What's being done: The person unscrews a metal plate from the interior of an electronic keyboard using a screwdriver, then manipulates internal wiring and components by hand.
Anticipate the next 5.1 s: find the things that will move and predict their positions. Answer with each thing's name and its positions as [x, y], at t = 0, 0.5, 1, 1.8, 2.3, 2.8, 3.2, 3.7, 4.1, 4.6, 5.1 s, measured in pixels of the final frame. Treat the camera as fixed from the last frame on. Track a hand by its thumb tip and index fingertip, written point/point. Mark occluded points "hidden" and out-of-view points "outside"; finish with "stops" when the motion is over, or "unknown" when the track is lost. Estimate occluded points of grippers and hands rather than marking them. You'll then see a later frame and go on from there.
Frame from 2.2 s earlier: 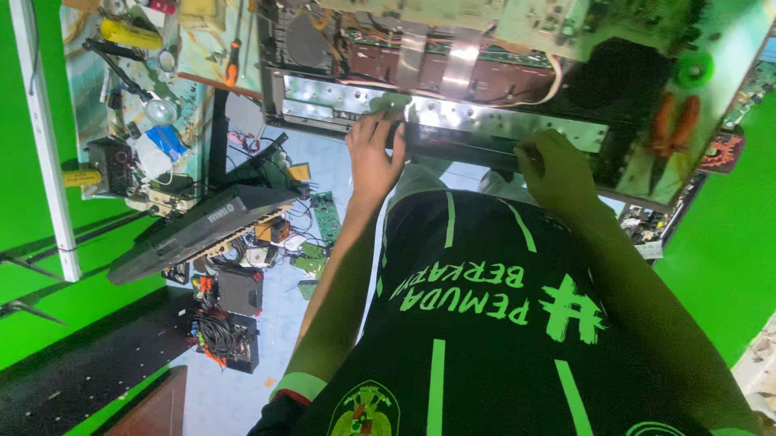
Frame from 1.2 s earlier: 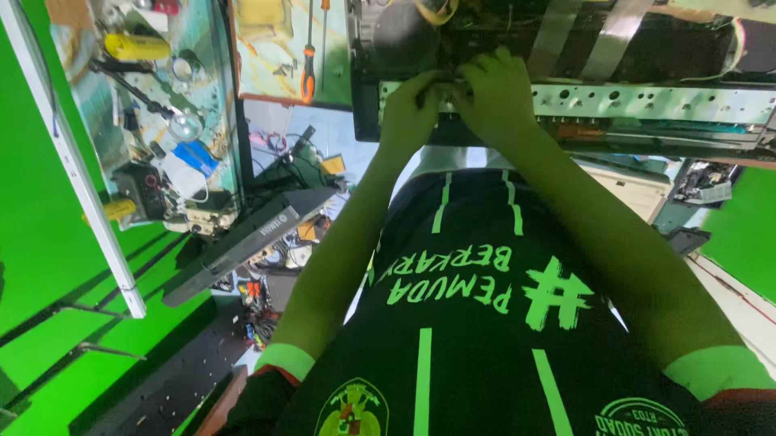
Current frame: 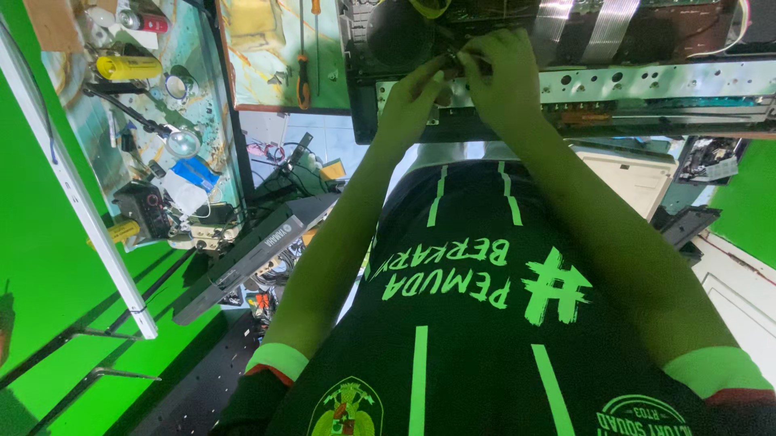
left hand: [442, 78]/[445, 54] [437, 67]/[437, 58] [444, 62]/[445, 55] [441, 63]/[441, 58] [437, 56]/[435, 48] [435, 57]/[417, 60] [435, 63]/[419, 61] [436, 54]/[418, 46] [434, 55]/[414, 32] [432, 59]/[413, 40] [429, 64]/[429, 48]
right hand: [462, 57]/[468, 49] [457, 83]/[452, 73] [458, 93]/[447, 79] [452, 89]/[458, 61] [446, 79]/[450, 49] [442, 71]/[443, 56] [439, 72]/[444, 60] [455, 71]/[452, 64] [451, 77]/[445, 68] [449, 78]/[452, 56] [469, 39]/[466, 29]

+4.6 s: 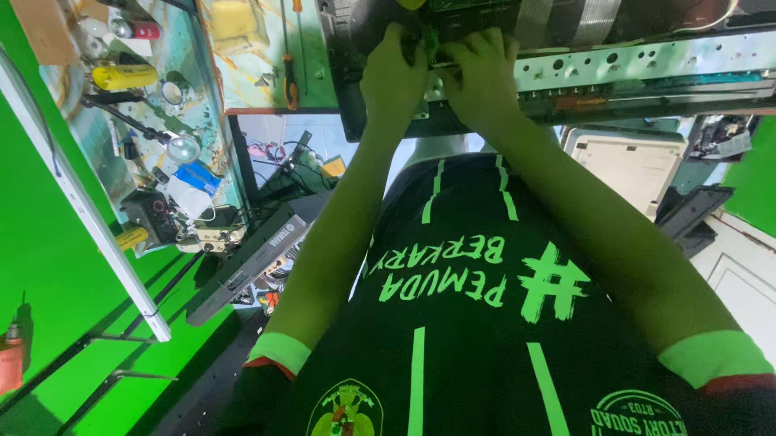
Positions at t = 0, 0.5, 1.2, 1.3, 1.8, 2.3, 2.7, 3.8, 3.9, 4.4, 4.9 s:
small circuit board with attached wires: [430, 45] [439, 41] [437, 53] [437, 52] [436, 49] [435, 41] [437, 38] [449, 30] [450, 30] [442, 47] [434, 51]
left hand: [421, 44]/[401, 25] [417, 49]/[417, 32] [428, 57]/[426, 52] [431, 57]/[428, 51] [426, 50]/[425, 46] [400, 33]/[412, 21] [406, 33]/[415, 15] [432, 31]/[442, 25] [437, 31]/[442, 32] [430, 36]/[436, 47] [423, 48]/[432, 44]
right hand: [439, 63]/[441, 39] [456, 20]/[453, 10] [467, 26]/[457, 12] [467, 29]/[460, 12] [453, 35]/[446, 11] [458, 45]/[456, 29] [458, 42]/[456, 44] [464, 34]/[459, 34] [463, 34]/[458, 35] [451, 42]/[445, 37] [453, 42]/[442, 20]

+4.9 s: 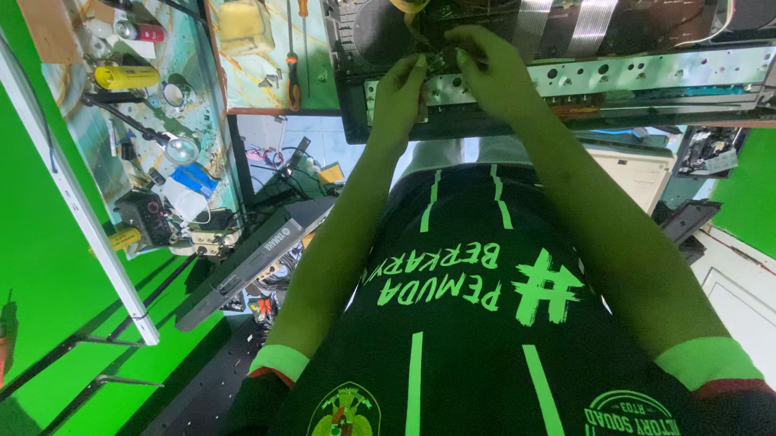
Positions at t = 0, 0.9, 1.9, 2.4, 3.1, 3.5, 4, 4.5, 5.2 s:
small circuit board with attached wires: [434, 61] [433, 60] [435, 57] [440, 60] [451, 66] [451, 59] [452, 60] [452, 61] [445, 62]
left hand: [424, 58]/[432, 55] [422, 72]/[432, 53] [423, 74]/[425, 66] [430, 79]/[431, 71] [446, 76]/[445, 71] [451, 75]/[457, 69] [429, 65]/[446, 64] [440, 65]/[448, 52] [421, 56]/[420, 52]
right hand: [453, 53]/[443, 31] [444, 42]/[440, 35] [435, 29]/[434, 18] [444, 34]/[445, 26] [464, 64]/[465, 56] [454, 74]/[454, 58] [456, 82]/[477, 28] [466, 74]/[458, 50] [443, 68]/[460, 44]

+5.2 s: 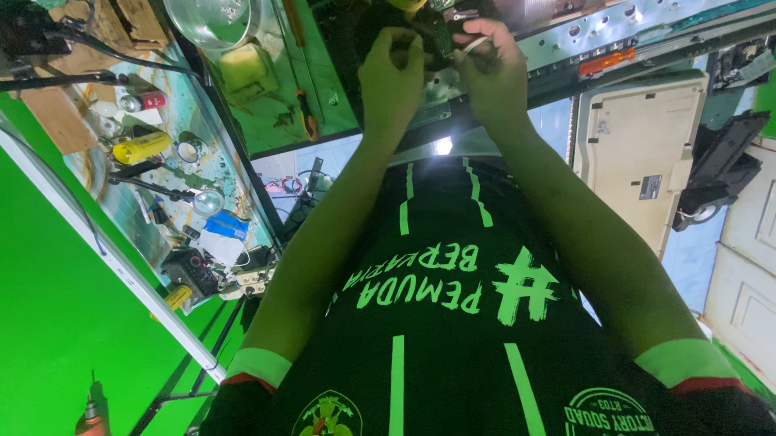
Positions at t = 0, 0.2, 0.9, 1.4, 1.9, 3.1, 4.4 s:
left hand: [418, 41]/[415, 37] [425, 42]/[420, 23] [436, 53]/[430, 9] [443, 49]/[434, 6] [451, 44]/[437, 6] [441, 31]/[426, 24] [445, 38]/[429, 27]
right hand: [446, 46]/[458, 15] [445, 48]/[461, 14] [451, 59]/[452, 40] [445, 61]/[458, 70] [457, 76]/[467, 83] [448, 71]/[441, 47] [446, 71]/[449, 54]

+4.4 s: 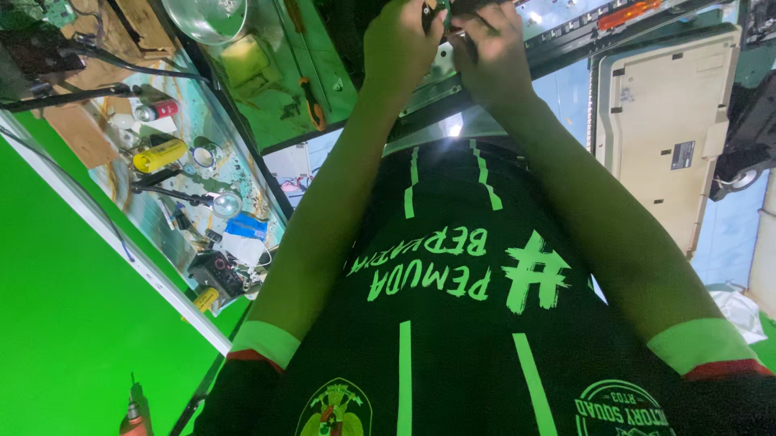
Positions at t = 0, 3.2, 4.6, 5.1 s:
right hand: [453, 40]/[455, 20] [448, 36]/[442, 11] [440, 33]/[442, 19] [435, 26]/[437, 14]

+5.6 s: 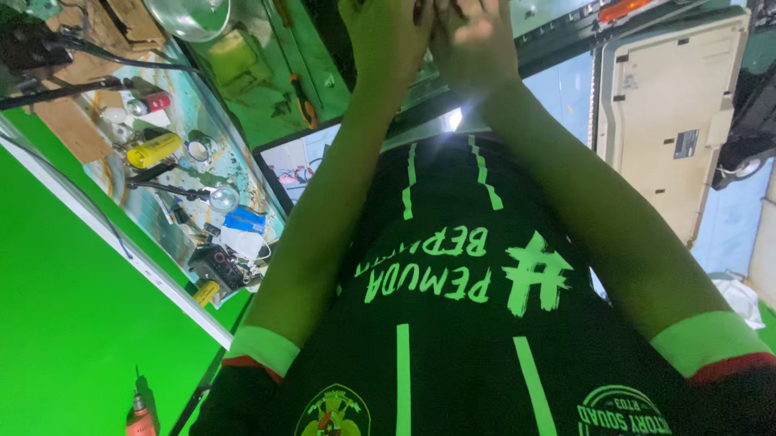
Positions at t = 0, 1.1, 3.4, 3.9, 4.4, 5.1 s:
right hand: [434, 23]/[433, 8] [436, 55]/[434, 15] [444, 29]/outside [450, 34]/outside [444, 33]/outside [436, 44]/[440, 2]

